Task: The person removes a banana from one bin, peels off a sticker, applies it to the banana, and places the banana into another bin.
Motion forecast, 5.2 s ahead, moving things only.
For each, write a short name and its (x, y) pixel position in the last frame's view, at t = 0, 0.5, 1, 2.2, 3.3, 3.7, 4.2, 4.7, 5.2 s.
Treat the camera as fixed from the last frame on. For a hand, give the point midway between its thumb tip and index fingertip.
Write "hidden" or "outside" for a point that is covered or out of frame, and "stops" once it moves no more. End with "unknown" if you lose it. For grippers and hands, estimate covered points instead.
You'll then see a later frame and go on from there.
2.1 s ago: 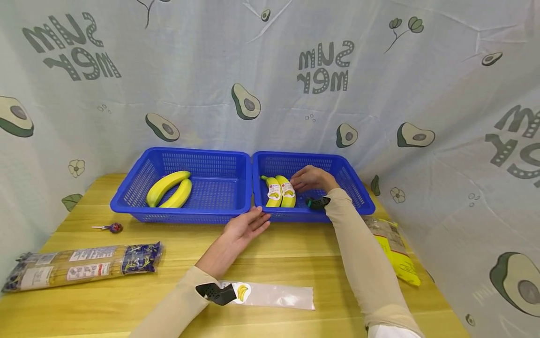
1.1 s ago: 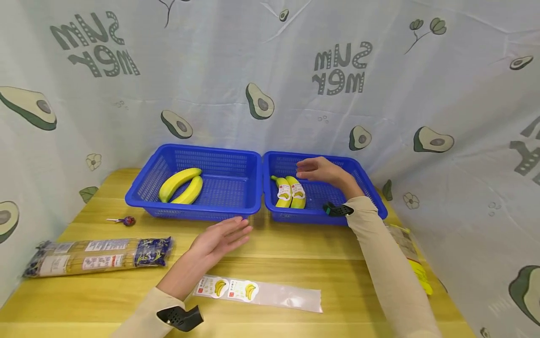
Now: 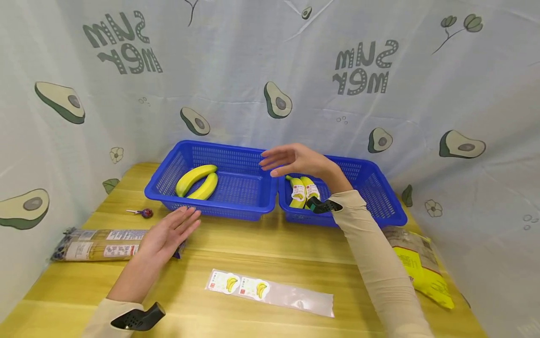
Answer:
yellow banana: (207, 189) (207, 189) (207, 189) (207, 189) (207, 189) (207, 189) (210, 191) (218, 185) (230, 186)
left hand: (194, 208) (174, 204) (162, 198) (159, 194) stops
right hand: (276, 166) (253, 164) (238, 166) (228, 174) (222, 173) (224, 173) (230, 177) (247, 171) (262, 169)

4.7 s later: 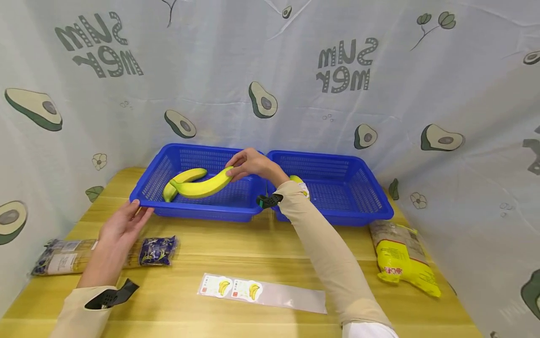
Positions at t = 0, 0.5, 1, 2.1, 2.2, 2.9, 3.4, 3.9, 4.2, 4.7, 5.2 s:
yellow banana: (205, 188) (217, 188) (233, 192) (267, 236) (269, 240) (268, 255) (267, 257) (265, 261) stops
left hand: (144, 198) (142, 199) (143, 198) (143, 198) (144, 198) (169, 214) (209, 224) (236, 239) (242, 241) stops
right hand: (234, 172) (250, 170) (270, 176) (309, 225) (312, 231) (309, 243) (307, 246) (304, 249) stops

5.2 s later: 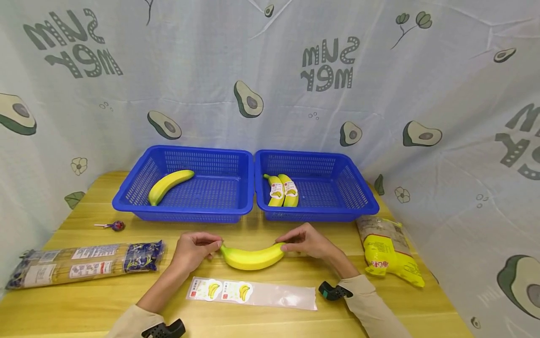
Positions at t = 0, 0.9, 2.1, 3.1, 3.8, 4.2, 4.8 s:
sticker backing strip: (251, 293) (251, 293) (255, 298) (264, 287) (266, 267) (267, 267) (276, 273)
white sticker with banana picture: (237, 292) (237, 292) (235, 295) (254, 289) (260, 269) (261, 269) (265, 273)
left hand: (230, 244) (229, 245) (229, 290) (252, 292) (261, 275) stops
right hand: (289, 247) (289, 247) (288, 238) (265, 280) (264, 270) (268, 268) (278, 267)

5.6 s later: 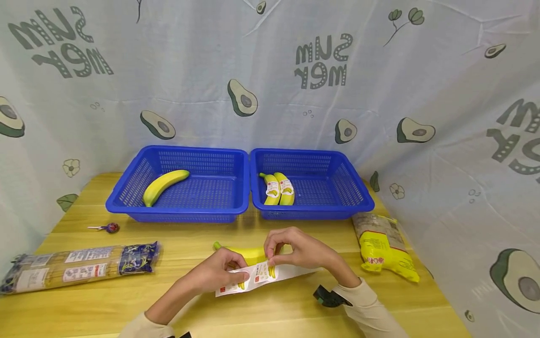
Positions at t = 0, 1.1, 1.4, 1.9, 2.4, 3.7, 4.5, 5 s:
sticker backing strip: (275, 272) (271, 281) (273, 291) stops
white sticker with banana picture: (264, 272) (265, 265) (265, 266) (261, 266) (255, 258) (251, 257) stops
left hand: (258, 280) (252, 286) (252, 292) (260, 266) (253, 257) (250, 255) (254, 261) (253, 262)
right hand: (278, 264) (278, 260) (278, 260) (274, 260) (274, 252) (269, 251) (266, 259) (268, 260)

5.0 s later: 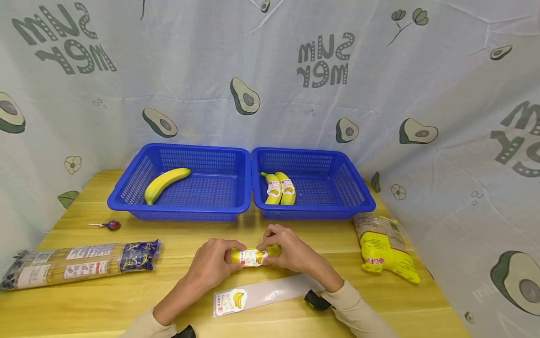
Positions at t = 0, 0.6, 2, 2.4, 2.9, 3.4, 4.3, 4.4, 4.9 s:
yellow banana: (250, 257) (250, 260) (266, 256) (272, 245) (285, 222) (292, 204) (295, 183) (294, 181) (296, 173)
white sticker with banana picture: (251, 257) (253, 260) (266, 258) (273, 246) (285, 225) (290, 205) (292, 177) (292, 173) (294, 166)
left hand: (253, 261) (250, 260) (253, 245) (259, 233) (268, 220) (268, 210) stops
right hand: (269, 259) (268, 259) (275, 253) (282, 239) (297, 217) (305, 195) (306, 172) (306, 170) (306, 165)

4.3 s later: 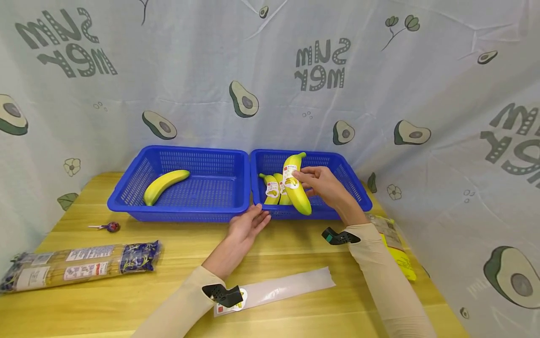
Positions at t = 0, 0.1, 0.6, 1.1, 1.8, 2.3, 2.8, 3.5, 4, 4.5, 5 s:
yellow banana: (293, 183) (292, 181) (294, 173) (294, 171) (298, 176) (300, 181) (299, 184) (298, 184) (299, 185) (299, 186) (301, 190)
white sticker with banana picture: (290, 177) (291, 174) (292, 167) (292, 166) (295, 171) (297, 176) (297, 182) (296, 183) (296, 183) (298, 185) (299, 188)
right hand: (304, 173) (303, 171) (304, 166) (304, 164) (308, 172) (309, 178) stops

